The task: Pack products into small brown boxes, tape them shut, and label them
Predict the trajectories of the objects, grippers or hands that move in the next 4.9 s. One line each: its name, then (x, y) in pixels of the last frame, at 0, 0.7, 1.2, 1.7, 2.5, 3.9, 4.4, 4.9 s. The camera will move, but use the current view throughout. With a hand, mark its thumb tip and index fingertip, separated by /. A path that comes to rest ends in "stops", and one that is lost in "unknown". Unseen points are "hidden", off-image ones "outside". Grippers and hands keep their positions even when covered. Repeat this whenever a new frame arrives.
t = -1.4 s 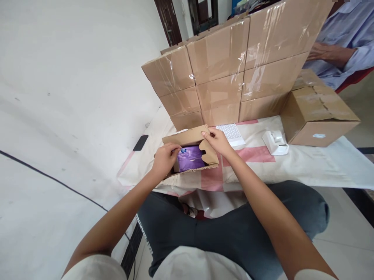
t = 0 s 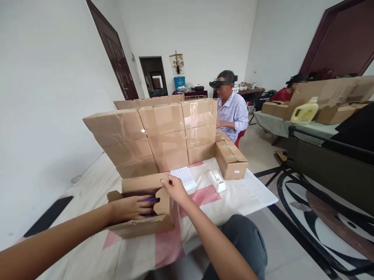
small brown cardboard box with torn seam: (142, 208) (140, 214) (134, 220) (138, 221) (143, 225) (144, 216) stops
purple product pack: (149, 202) (145, 207) (142, 211) hidden hidden hidden hidden hidden
left hand: (142, 212)/(154, 221) (151, 212)/(157, 218) (106, 254)/(106, 212) (95, 235)/(88, 220) (114, 222)/(123, 218) (144, 239)/(144, 218) (141, 240)/(150, 229) (149, 232)/(142, 209)
right hand: (161, 181)/(165, 186) (162, 182)/(166, 187) (164, 206)/(161, 185) (166, 200)/(166, 182) (168, 205)/(159, 201) (217, 169)/(216, 172) (220, 175)/(221, 181) (220, 177)/(220, 182)

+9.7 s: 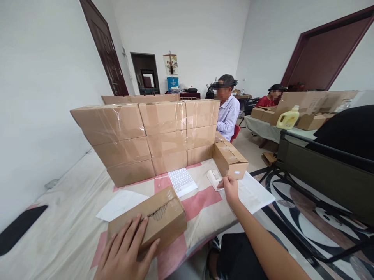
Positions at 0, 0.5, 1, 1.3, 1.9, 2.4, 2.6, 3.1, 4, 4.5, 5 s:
left hand: (152, 239)/(145, 215) (145, 245)/(148, 224) (145, 245)/(149, 224) (146, 245)/(149, 224) (146, 246)/(150, 225) (151, 240)/(145, 216) (151, 240)/(144, 216) (150, 242)/(143, 217) stops
right hand: (222, 179)/(225, 183) (221, 177)/(224, 183) (218, 178)/(224, 183) (218, 180)/(223, 183) (221, 182)/(223, 183) (221, 183)/(222, 184) (221, 183)/(222, 184) (220, 183)/(221, 185) (219, 183)/(220, 186) stops

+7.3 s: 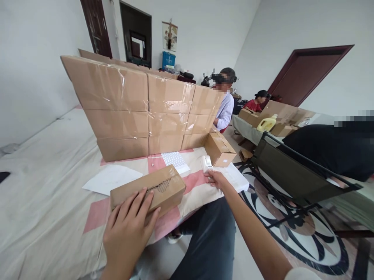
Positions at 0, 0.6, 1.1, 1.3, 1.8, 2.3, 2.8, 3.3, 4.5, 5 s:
strip of clear tape: hidden hidden (207, 174) (204, 176) (176, 171) (166, 175) (169, 179) (172, 182) (175, 182) (179, 182)
left hand: (152, 207)/(152, 189) (152, 208)/(150, 193) (153, 206)/(150, 193) (152, 206)/(150, 194) (151, 207)/(151, 195) (152, 208)/(151, 196) (151, 208)/(152, 197) (152, 209)/(153, 197) stops
right hand: (206, 171)/(208, 173) (206, 171)/(205, 173) (206, 175)/(209, 177) (203, 176)/(208, 180) (180, 171)/(185, 173) (167, 177)/(173, 176) (170, 182)/(175, 184) (174, 185)/(175, 185) (170, 183)/(180, 185) (179, 184)/(183, 190)

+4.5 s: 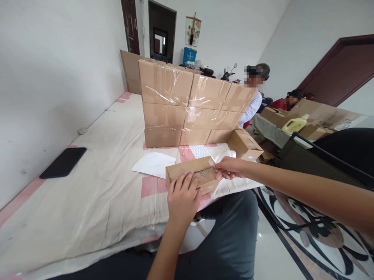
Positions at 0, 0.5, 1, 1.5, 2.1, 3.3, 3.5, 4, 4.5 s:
small brown cardboard box with torn seam: (192, 176) (194, 177) (195, 177) (197, 177) (196, 177) (203, 163) (197, 168) (197, 180) (203, 182)
sheet of blue-edged labels: (199, 151) (199, 151) (199, 151) (199, 151) (199, 154) (219, 150) (221, 151) (200, 155) (200, 155)
strip of clear tape: (213, 168) (216, 169) (217, 171) (228, 173) stops
left hand: (198, 186)/(199, 178) (200, 188)/(200, 179) (199, 187)/(199, 179) (197, 187)/(199, 179) (196, 188)/(200, 178) (207, 176)/(208, 163) (192, 184)/(198, 168) (192, 192)/(201, 183) unknown
right hand: (209, 169)/(217, 171) (215, 171)/(221, 176) (214, 175)/(231, 186) (210, 163)/(215, 161) (203, 160)/(212, 153) (241, 145)/(237, 145) (242, 145)/(237, 146) (228, 151)/(229, 145) (215, 157)/(211, 166)

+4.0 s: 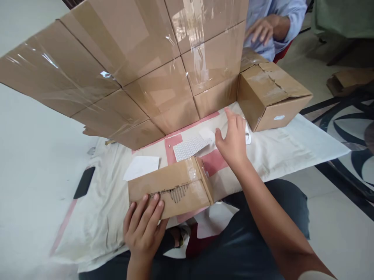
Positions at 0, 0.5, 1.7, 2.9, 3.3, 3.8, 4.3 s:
small brown cardboard box with torn seam: (169, 189) (175, 192) (176, 188) (164, 191) (164, 186) (160, 185) (160, 185)
white paper slip: (141, 166) (141, 166) (122, 165) (128, 163) (128, 163) (128, 163) (135, 160)
small label sticker: hidden hidden hidden (200, 179) (199, 161) (193, 195) hidden
right hand: (215, 129)/(218, 115) (187, 151)/(186, 166) (186, 149)/(189, 163) (207, 177)/(205, 179) (200, 162)/(204, 165) (200, 192)/(201, 189) (206, 153)/(215, 148)

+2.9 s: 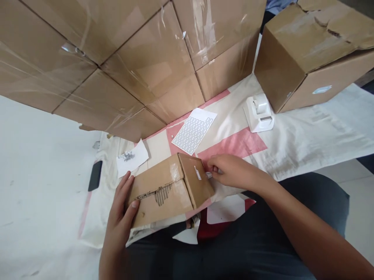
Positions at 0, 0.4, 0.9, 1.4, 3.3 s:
small brown cardboard box with torn seam: (169, 189) (167, 187) (161, 189) stops
small label sticker: (209, 175) (207, 156) (202, 211) hidden hidden
left hand: (136, 198)/(133, 177) (140, 198)/(135, 178) (188, 226)/(194, 224) (136, 154)/(134, 158) (158, 136)/(157, 137)
right hand: (217, 172)/(214, 175) (208, 157)/(213, 162) (210, 203)/(212, 204) (216, 148)/(228, 140) (217, 136)/(221, 132)

